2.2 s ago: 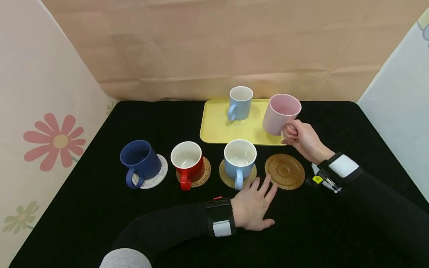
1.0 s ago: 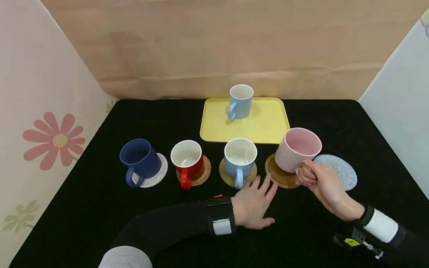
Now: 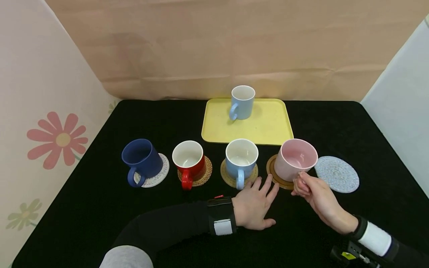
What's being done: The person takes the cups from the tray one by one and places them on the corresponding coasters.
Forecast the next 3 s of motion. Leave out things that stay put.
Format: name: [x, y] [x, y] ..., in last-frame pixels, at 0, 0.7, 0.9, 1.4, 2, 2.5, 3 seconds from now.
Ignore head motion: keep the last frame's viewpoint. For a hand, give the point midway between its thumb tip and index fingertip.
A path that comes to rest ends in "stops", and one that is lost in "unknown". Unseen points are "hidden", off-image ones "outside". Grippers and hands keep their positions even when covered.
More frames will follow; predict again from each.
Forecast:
right hand: [310, 183] [309, 185] [309, 184] [308, 185] [307, 185] [308, 180] [333, 162]

